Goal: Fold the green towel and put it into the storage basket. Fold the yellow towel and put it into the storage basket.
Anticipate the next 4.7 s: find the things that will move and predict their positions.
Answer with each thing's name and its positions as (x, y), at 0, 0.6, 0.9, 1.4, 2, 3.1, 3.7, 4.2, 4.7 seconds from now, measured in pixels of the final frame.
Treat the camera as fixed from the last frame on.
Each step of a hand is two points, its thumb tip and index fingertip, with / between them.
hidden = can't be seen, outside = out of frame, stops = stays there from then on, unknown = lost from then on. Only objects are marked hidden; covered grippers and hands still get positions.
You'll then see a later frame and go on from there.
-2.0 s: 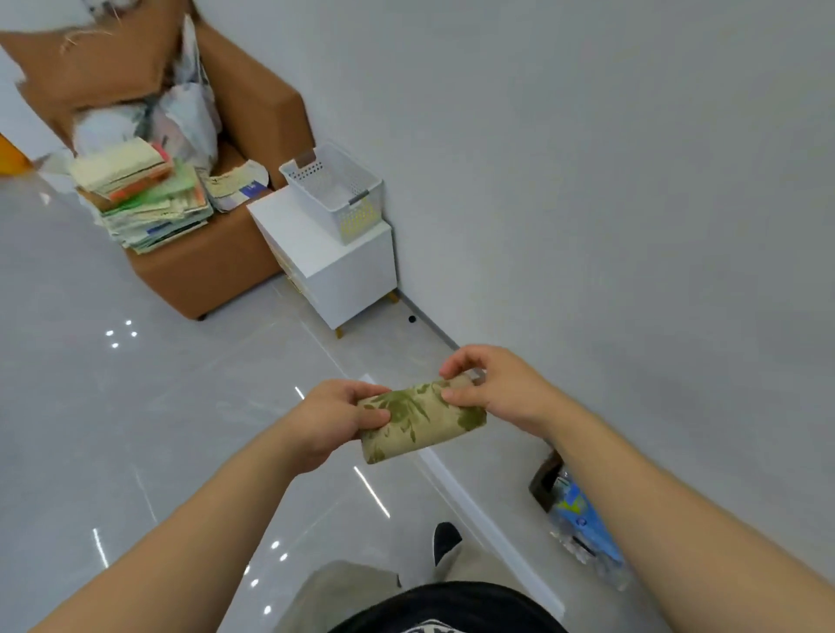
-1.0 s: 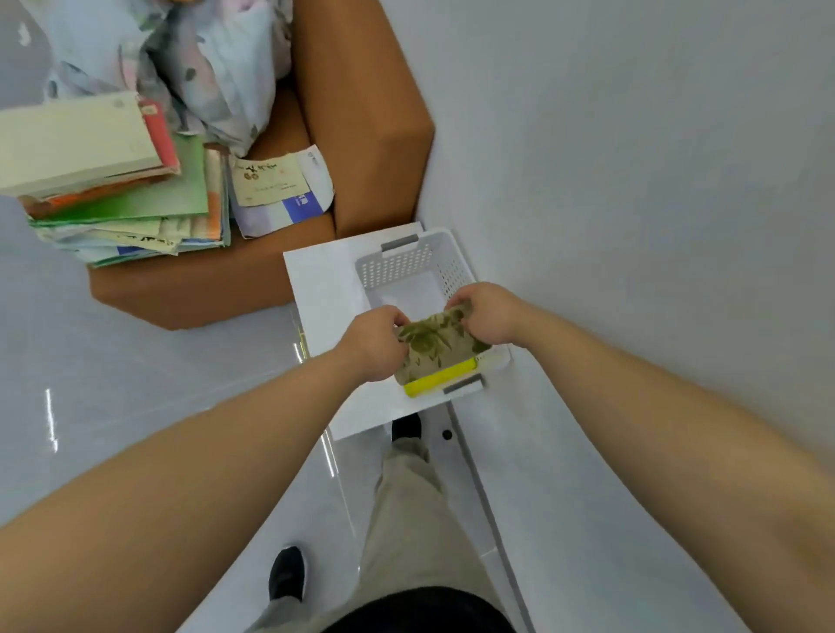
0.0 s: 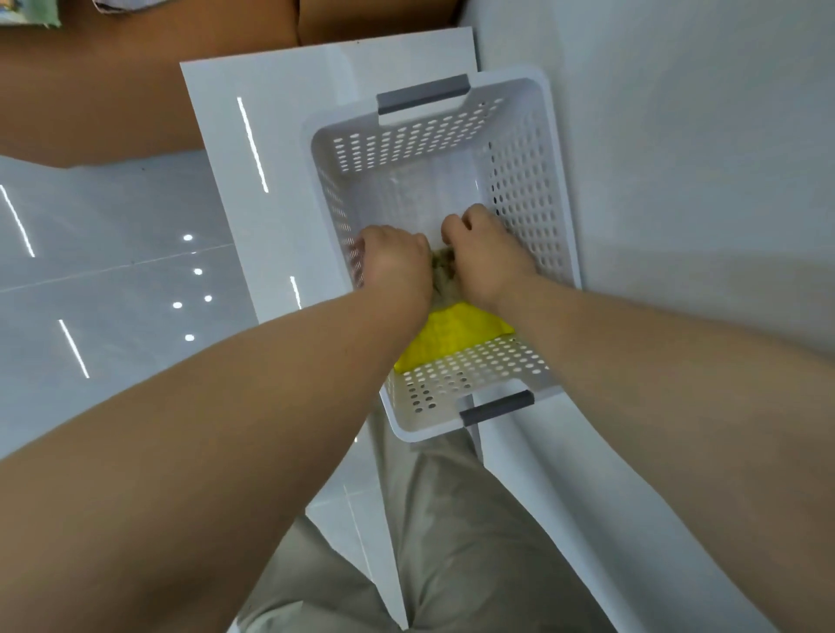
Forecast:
left hand: (405, 277)/(397, 255) (400, 336)/(402, 322) (368, 367)/(388, 377) outside outside outside outside outside outside
right hand: (468, 261)/(456, 238) (479, 291)/(458, 269) (515, 349)/(486, 332) outside outside outside outside outside outside

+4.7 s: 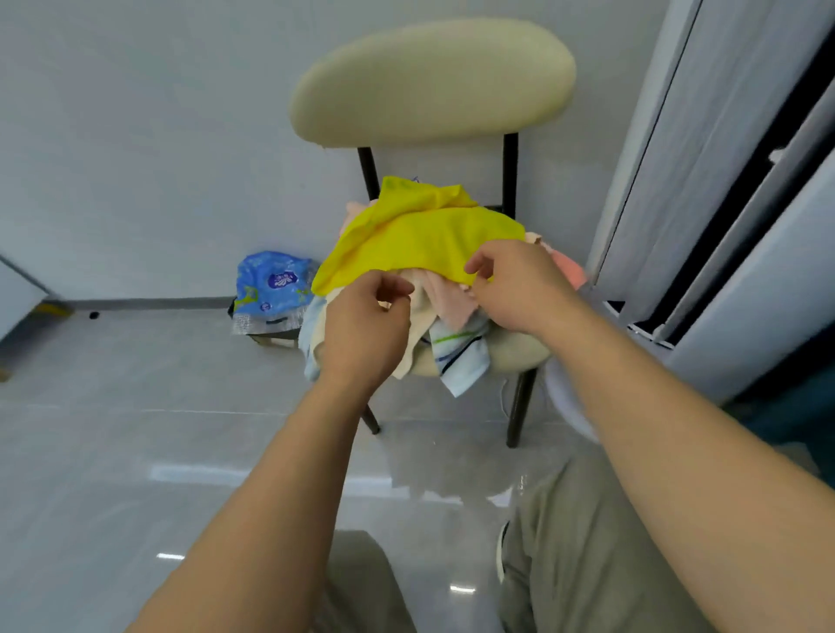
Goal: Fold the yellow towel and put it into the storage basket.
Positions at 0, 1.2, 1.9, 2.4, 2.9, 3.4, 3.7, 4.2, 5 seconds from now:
yellow towel: (417, 236) (428, 232) (416, 229) (415, 249) (393, 254) (390, 257) (400, 258) (404, 256) (410, 258)
left hand: (399, 298)/(411, 290) (392, 242)/(398, 237) (357, 270)/(337, 266) (383, 315)/(351, 325) (331, 291)/(312, 245) (318, 252)/(301, 209) (339, 285)/(342, 244) (344, 256)/(350, 253) (375, 268)/(374, 268)
right hand: (466, 274)/(462, 271) (466, 295)/(467, 262) (491, 207)/(481, 203) (488, 205)/(480, 220) (469, 217)/(475, 240) (382, 269)/(377, 271) (363, 285)/(361, 288) (376, 267)/(378, 278) (378, 278)/(378, 267)

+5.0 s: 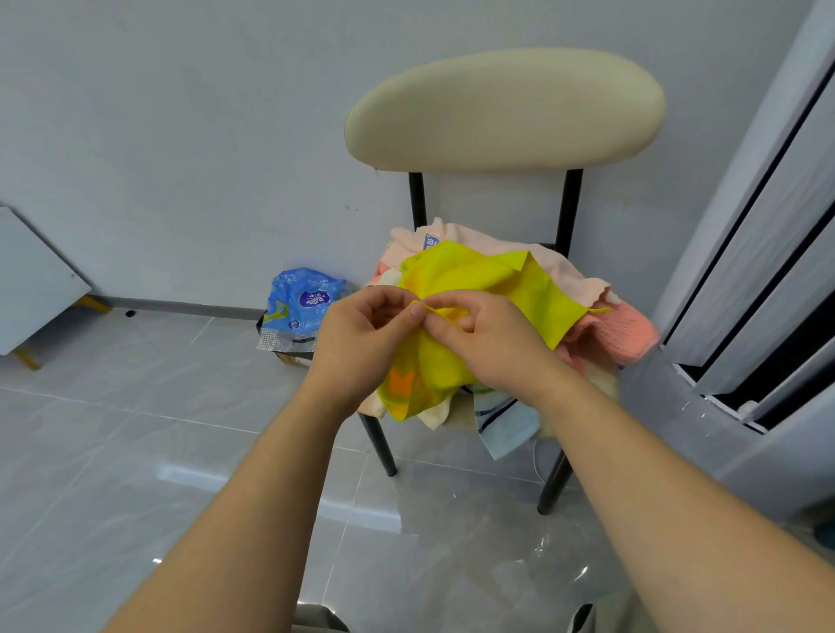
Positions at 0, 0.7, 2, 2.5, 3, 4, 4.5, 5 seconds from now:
yellow towel: (459, 294) (311, 460) (191, 436) (180, 434) (160, 424) (170, 424) (163, 427) (167, 407)
left hand: (423, 303)/(421, 303) (238, 265)/(248, 269) (31, 360)/(52, 354) (5, 381)/(10, 386) (15, 446)/(25, 443) (15, 454)/(32, 434) (0, 453)/(15, 441) (34, 455)/(48, 435)
right hand: (424, 315)/(424, 302) (302, 390)/(305, 365) (318, 443)/(316, 427) (313, 349)/(317, 362) (240, 314)/(243, 331) (263, 341)/(272, 347) (244, 331)/(248, 341) (240, 314)/(245, 330)

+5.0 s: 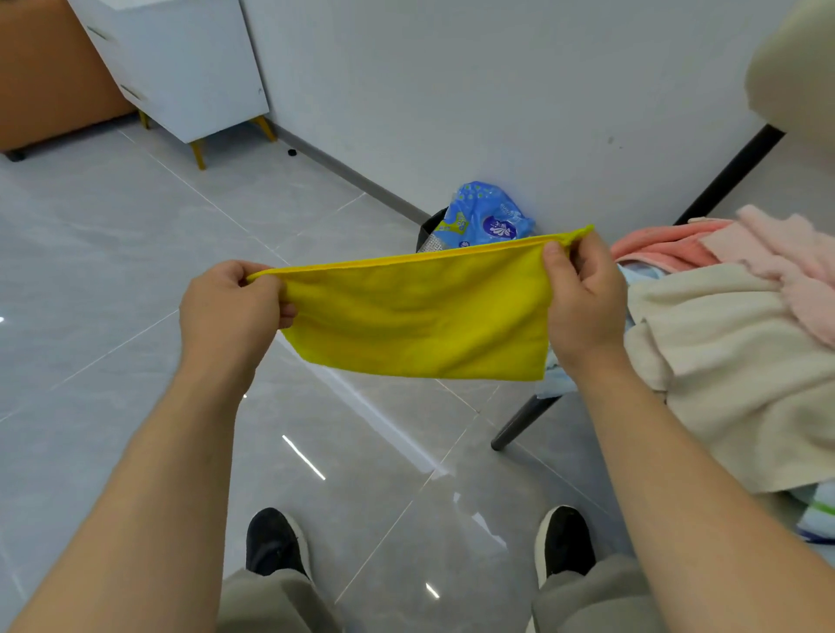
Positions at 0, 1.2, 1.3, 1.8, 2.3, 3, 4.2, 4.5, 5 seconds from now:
yellow towel: (417, 313) (427, 304) (428, 309) (425, 319) (425, 301) (420, 343) (431, 369) (430, 370) (434, 361)
left hand: (265, 294)/(283, 279) (286, 250)/(290, 232) (288, 252)/(292, 234) (269, 230)/(283, 231) (286, 252)/(292, 238) (405, 302)/(394, 299) (427, 307)/(433, 292) (428, 304)/(428, 296) (453, 318)/(417, 295)
right hand: (552, 241)/(555, 268) (581, 232)/(581, 266) (579, 232)/(579, 266) (586, 235)/(586, 265) (559, 243)/(558, 267) (448, 309)/(443, 287) (439, 311)/(457, 308) (436, 312)/(449, 296) (447, 304)/(453, 295)

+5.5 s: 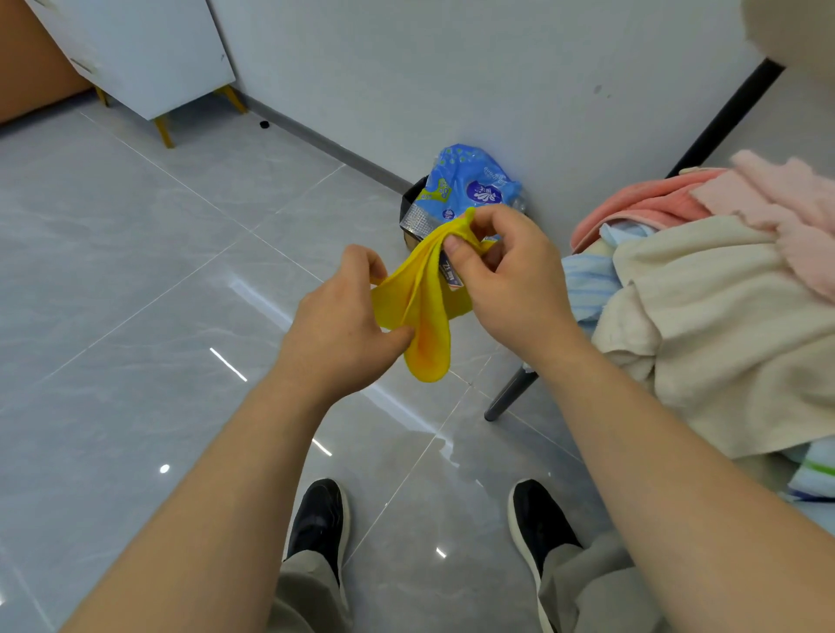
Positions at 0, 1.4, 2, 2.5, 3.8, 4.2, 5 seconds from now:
yellow towel: (423, 298) (393, 322) (381, 318) (384, 335) (432, 309) (412, 314) (404, 278)
left hand: (415, 329)/(380, 278) (292, 309)/(304, 311) (277, 308)/(286, 314) (281, 336)/(288, 346) (352, 266)/(363, 282) (347, 267)/(343, 287) (337, 258)/(322, 263)
right hand: (450, 234)/(458, 229) (457, 297)/(462, 293) (453, 323)/(460, 317) (458, 313)/(464, 309) (498, 224)/(508, 227) (461, 285)/(474, 260) (462, 252)/(458, 255)

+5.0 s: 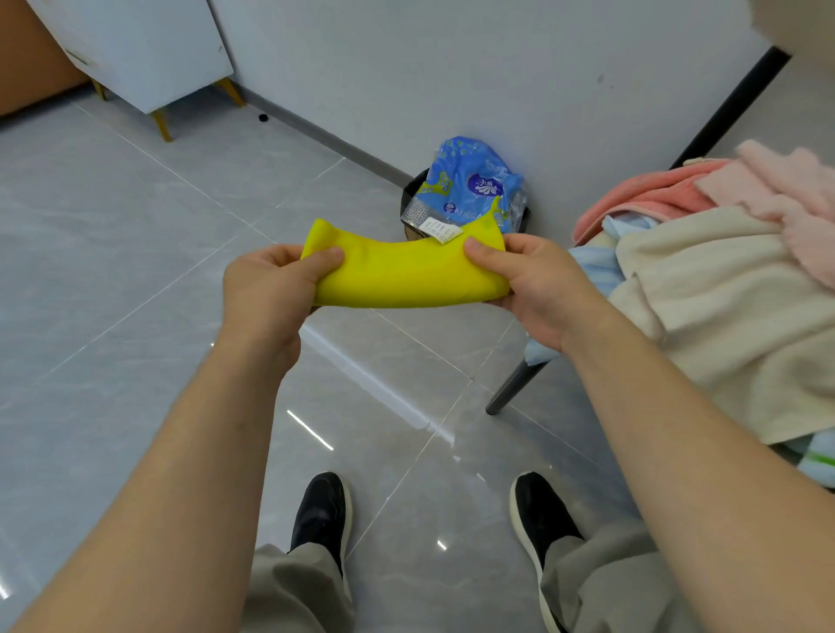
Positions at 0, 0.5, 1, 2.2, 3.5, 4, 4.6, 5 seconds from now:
yellow towel: (407, 271) (415, 278) (440, 307) (417, 333) (391, 306) (317, 327) hidden outside
left hand: (340, 251)/(325, 256) (344, 315)/(345, 246) (379, 364)/(417, 287) (334, 337)/(375, 332) (312, 300)/(320, 293) (256, 370)/(240, 334) unknown
right hand: (465, 245)/(461, 248) (469, 263)/(473, 240) (497, 282)/(481, 265) (461, 343)/(470, 340) (459, 301)/(455, 306) (385, 313)/(409, 272) outside outside

